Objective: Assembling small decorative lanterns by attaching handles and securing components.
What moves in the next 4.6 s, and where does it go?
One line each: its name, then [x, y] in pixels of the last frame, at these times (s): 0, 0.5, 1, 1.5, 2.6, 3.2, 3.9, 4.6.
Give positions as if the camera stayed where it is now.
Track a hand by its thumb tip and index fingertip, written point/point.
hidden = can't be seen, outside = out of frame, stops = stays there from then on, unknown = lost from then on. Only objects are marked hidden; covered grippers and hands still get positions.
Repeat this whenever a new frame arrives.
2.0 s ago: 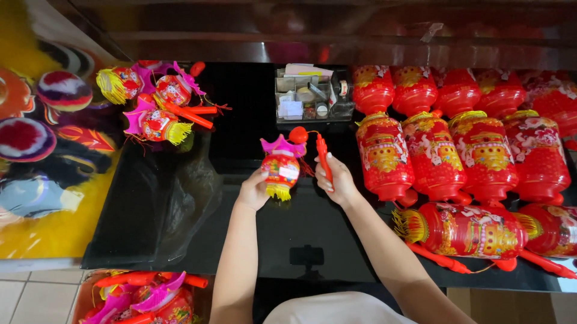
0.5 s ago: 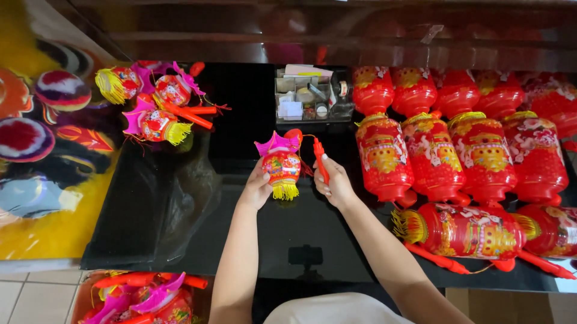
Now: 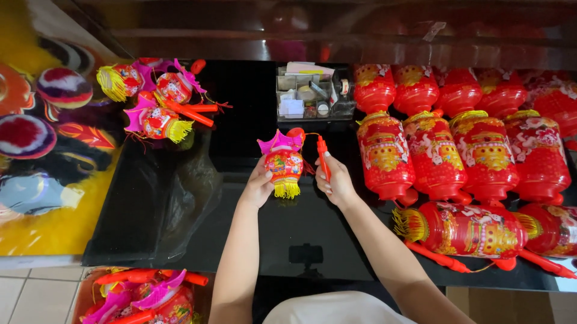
small red lantern with pink top: [284, 165] [283, 164] [286, 165] [287, 165] [293, 159] [266, 160] [231, 159] [231, 159]
red plastic lantern handle: [324, 160] [325, 161] [325, 162] [325, 162] [324, 160] [319, 165] [322, 165] [317, 174]
left hand: [271, 173]/[274, 152] [271, 172]/[274, 152] [272, 173]/[275, 154] [274, 173]/[277, 153] [274, 171]/[276, 153] [276, 170]/[251, 146] [331, 180]/[324, 188] [308, 162]/[310, 152]
right hand: [326, 153]/[317, 162] [326, 154]/[316, 159] [328, 151]/[316, 160] [328, 151]/[316, 158] [327, 150]/[314, 157] [319, 156]/[308, 161] [321, 156]/[313, 158] [316, 165]/[308, 175]

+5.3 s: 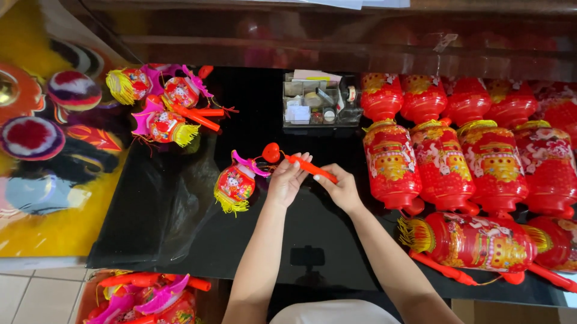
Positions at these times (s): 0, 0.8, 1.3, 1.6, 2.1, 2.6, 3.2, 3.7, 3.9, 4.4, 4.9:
red plastic lantern handle: [313, 169] [313, 169] [310, 168] [309, 169] [298, 185] [319, 176] [319, 177] [315, 178] [321, 174] [336, 168] [303, 181]
pair of blue and white batteries: hidden hidden hidden hidden [288, 166] [303, 178] [297, 174] [308, 174] [311, 170] [322, 166] [309, 167]
left hand: [300, 163]/[300, 152] [295, 161]/[296, 153] [291, 159]/[294, 153] [294, 158]/[297, 153] [277, 155]/[288, 155] [303, 162]/[313, 165] [290, 156]/[299, 157] [301, 164]/[309, 165] [300, 161]/[306, 159] [310, 165]/[307, 158] [287, 157]/[293, 154]
right hand: [317, 176]/[317, 172] [323, 173]/[323, 175] [319, 174]/[321, 166] [321, 169]/[320, 185] [305, 194]/[297, 191] [326, 167]/[324, 162] [308, 182]/[312, 172] [304, 183]/[310, 163] [313, 176]/[314, 160] [328, 166]/[330, 156] [303, 191]/[304, 185]

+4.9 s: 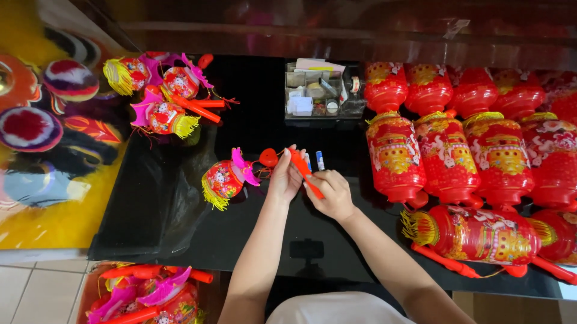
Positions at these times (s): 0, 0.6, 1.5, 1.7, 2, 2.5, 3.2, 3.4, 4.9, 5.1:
small red lantern with pink top: [224, 178] [224, 178] [224, 178] [224, 178] [224, 178] [224, 178] [224, 178] [224, 178] [298, 221] [296, 237]
red plastic lantern handle: [306, 174] [307, 169] [306, 167] [305, 165] [308, 166] [308, 167] [308, 166] [306, 165] [333, 167] [333, 203]
left hand: [289, 150]/[295, 147] [292, 151]/[295, 144] [293, 152]/[292, 147] [295, 152]/[296, 145] [295, 152]/[295, 144] [296, 154]/[295, 145] [295, 155]/[294, 147] [295, 154]/[295, 146] [306, 240]/[288, 197] [294, 227]/[293, 218]
right hand: [306, 184]/[307, 178] [310, 176]/[313, 172] [308, 178]/[313, 170] [312, 174]/[314, 175] [310, 178]/[315, 168] [310, 178]/[319, 170] [311, 176]/[315, 169] [309, 176]/[313, 170] [335, 185]/[324, 176] [338, 206]/[324, 201]

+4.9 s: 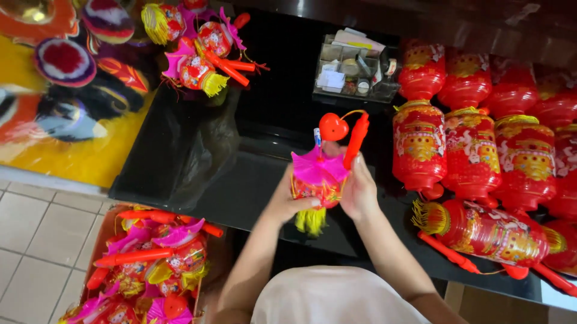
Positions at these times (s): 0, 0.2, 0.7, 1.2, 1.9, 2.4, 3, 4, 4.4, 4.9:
small red lantern with pink top: [317, 184] [311, 200] [319, 205] [248, 210] [129, 319] [133, 323] stops
red plastic lantern handle: [356, 141] [350, 177] [327, 173] [299, 168] [140, 282] [156, 283] stops
small red lantern with pink top: [195, 72] [195, 72] [195, 72] hidden hidden hidden [194, 69] [216, 152] [288, 211] [287, 183]
red plastic lantern handle: [227, 69] [227, 69] hidden hidden hidden hidden [228, 71] [152, 170] [292, 134] [351, 181]
left hand: [320, 206]/[308, 164] [308, 194]/[308, 186] [303, 217]/[299, 185] [249, 254]/[217, 218] [144, 308]/outside [176, 229]/[110, 262] [202, 53]/[167, 82] [233, 185]/[219, 151] [248, 206]/[249, 178] [277, 193]/[284, 165]
right hand: [355, 160]/[346, 149] [355, 180]/[341, 174] [340, 205]/[349, 190] [265, 199]/[264, 180] [165, 306]/[137, 289] [274, 152]/[279, 131] [306, 139]/[308, 126] [282, 163]/[307, 117] [283, 178]/[287, 120] [363, 159]/[334, 157]

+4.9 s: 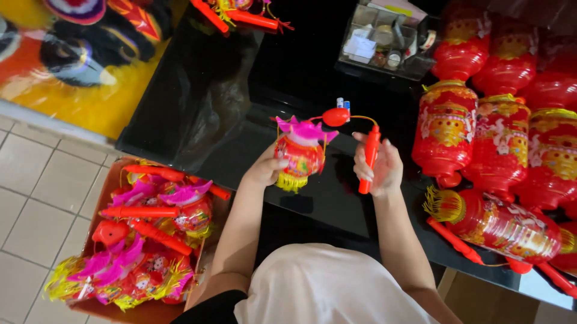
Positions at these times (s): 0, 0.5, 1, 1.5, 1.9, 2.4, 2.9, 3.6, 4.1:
small red lantern with pink top: [299, 155] [308, 138] [307, 135] [306, 136] [306, 137] [309, 140] stops
left hand: [292, 163]/[302, 136] [301, 141]/[309, 127] stops
right hand: [387, 139]/[356, 133] [379, 146]/[355, 148] [372, 145]/[355, 143] [363, 150]/[351, 139] [370, 147]/[351, 146] [369, 145]/[355, 149] [364, 149]/[352, 140] stops

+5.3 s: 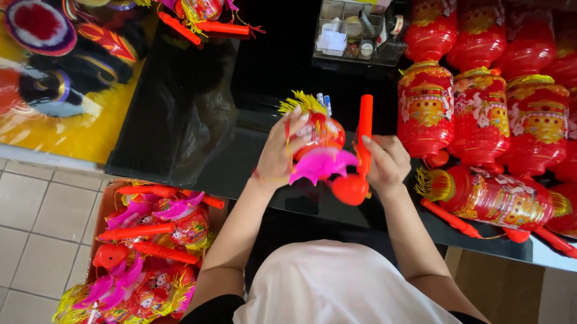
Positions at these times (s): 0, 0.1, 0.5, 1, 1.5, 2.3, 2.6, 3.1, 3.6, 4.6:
small red lantern with pink top: [317, 140] [319, 146] [305, 153] [262, 132] [269, 107] stops
red plastic lantern handle: [364, 135] [362, 139] [366, 149] [338, 135] [343, 130] [330, 113] [331, 112] [335, 109] stops
left hand: [317, 153]/[316, 135] [322, 175]/[315, 148] [315, 176]/[306, 131] [257, 128]/[224, 103] [342, 109]/[350, 102] [322, 105]/[326, 95] [317, 102]/[321, 91] [320, 99]/[323, 90] stops
right hand: [363, 143]/[362, 138] [361, 150]/[358, 148] [356, 157]/[361, 130] [338, 125]/[330, 126] [342, 124]/[335, 125] [335, 122]/[329, 120] [344, 119]/[338, 129] [353, 116]/[347, 131] [355, 112]/[349, 124] [354, 111]/[348, 109]

